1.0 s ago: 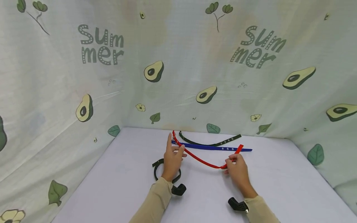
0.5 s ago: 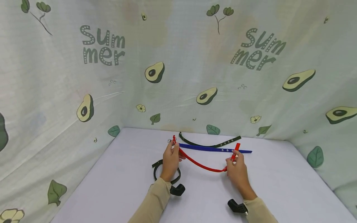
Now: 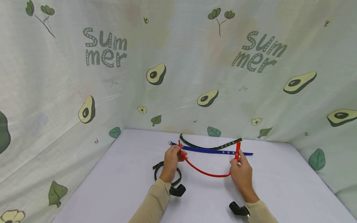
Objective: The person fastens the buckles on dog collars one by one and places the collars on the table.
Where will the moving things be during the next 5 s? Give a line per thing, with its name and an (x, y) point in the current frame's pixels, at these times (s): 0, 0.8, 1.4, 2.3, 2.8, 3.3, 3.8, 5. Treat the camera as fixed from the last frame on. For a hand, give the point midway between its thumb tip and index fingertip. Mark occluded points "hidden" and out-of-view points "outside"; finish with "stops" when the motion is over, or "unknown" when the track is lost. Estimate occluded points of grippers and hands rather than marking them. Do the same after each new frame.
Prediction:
red dog collar: (210, 175) (209, 179) (210, 183) (209, 188) stops
left hand: (182, 148) (183, 146) (188, 148) (191, 148) (196, 150) (200, 152) (202, 154) (208, 160)
right hand: (240, 156) (235, 154) (230, 153) (219, 158) (213, 162) stops

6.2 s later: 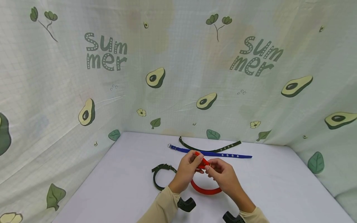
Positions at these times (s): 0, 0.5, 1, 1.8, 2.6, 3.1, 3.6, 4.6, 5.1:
left hand: (205, 159) (201, 154) (209, 162) (211, 162) (213, 165) (212, 164) (212, 164) (213, 161) (209, 158)
right hand: (207, 167) (210, 168) (216, 163) (218, 157) (225, 154) (221, 158) (221, 162) (218, 161) (216, 158)

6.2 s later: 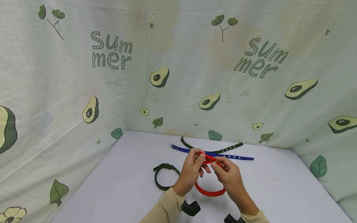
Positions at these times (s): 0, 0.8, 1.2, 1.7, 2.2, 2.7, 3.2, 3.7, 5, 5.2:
left hand: (207, 155) (201, 152) (211, 159) (214, 161) (216, 162) (218, 164) (218, 163) (218, 164) (211, 160) (212, 161)
right hand: (213, 163) (215, 161) (217, 161) (218, 159) (218, 160) (220, 160) (220, 159) (224, 158) (220, 161) (220, 162)

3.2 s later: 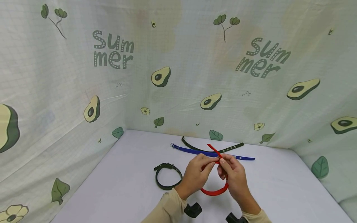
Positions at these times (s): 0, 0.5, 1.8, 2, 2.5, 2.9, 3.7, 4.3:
left hand: (219, 163) (219, 164) (212, 159) (214, 161) (214, 161) (216, 165) (218, 167) (222, 170)

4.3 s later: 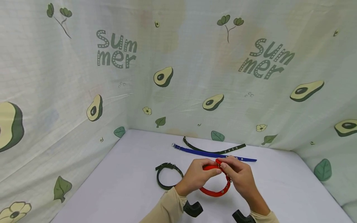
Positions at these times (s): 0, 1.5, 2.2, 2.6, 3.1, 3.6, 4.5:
red dog collar: (214, 194) (213, 187) (211, 190) (210, 192) (210, 194) (208, 198) (201, 197)
left hand: (224, 171) (223, 169) (213, 160) (212, 160) (210, 160) (204, 167) (196, 171)
right hand: (222, 164) (224, 165) (219, 164) (216, 165) (217, 165) (214, 169) (211, 179)

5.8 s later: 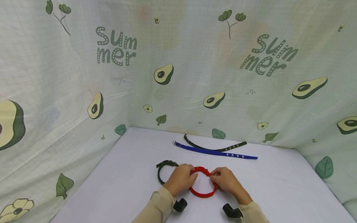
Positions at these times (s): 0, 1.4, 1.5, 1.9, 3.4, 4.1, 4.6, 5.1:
blue dog collar: (214, 153) (214, 153) (214, 153) (214, 153) (216, 161) (211, 175) (208, 181) (210, 189)
left hand: (197, 176) (187, 152) (186, 151) (188, 150) (189, 144) (181, 144) (179, 149) (184, 153)
right hand: (212, 180) (243, 160) (243, 159) (243, 158) (241, 161) (242, 165) (241, 165) (246, 166)

